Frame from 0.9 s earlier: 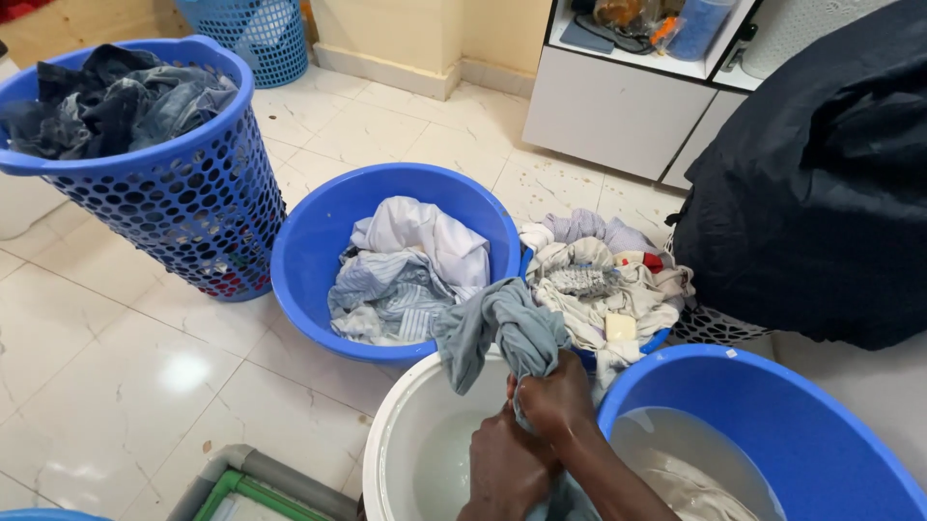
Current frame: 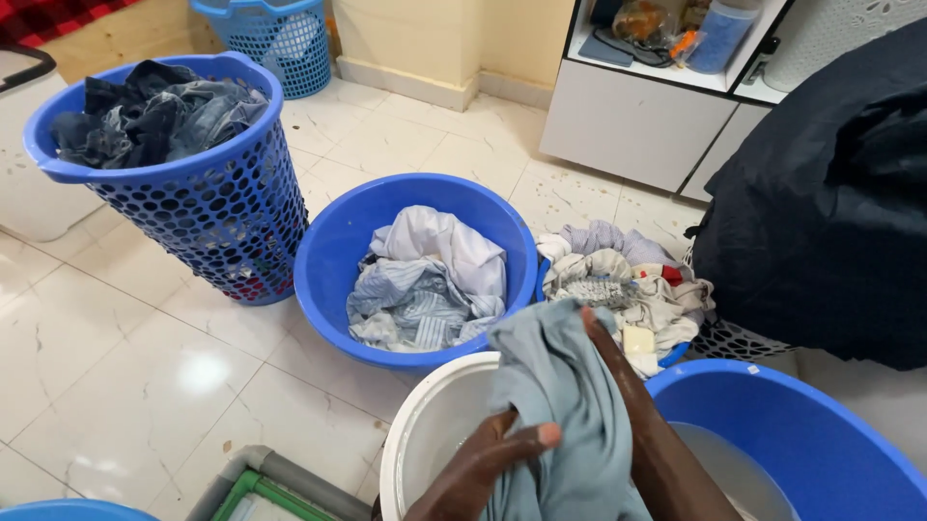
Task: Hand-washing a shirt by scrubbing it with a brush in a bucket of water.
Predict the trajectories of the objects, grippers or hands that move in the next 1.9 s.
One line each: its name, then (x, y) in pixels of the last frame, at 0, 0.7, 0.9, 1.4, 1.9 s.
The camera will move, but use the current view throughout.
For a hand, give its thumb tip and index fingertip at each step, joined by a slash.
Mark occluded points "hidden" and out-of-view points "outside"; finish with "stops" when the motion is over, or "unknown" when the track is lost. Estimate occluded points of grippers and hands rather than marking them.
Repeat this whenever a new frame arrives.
grey-blue wet shirt: (562, 412) (563, 421) (565, 421) (547, 435) (558, 409)
left hand: (552, 421)/(571, 404) (554, 413)/(550, 403) (549, 408)/(553, 398) (524, 350)/(523, 354) (461, 296)/(508, 276)
right hand: (584, 314)/(520, 344) (578, 342)/(572, 352) (611, 356)/(614, 381) outside/(689, 509) (633, 476)/(597, 384)

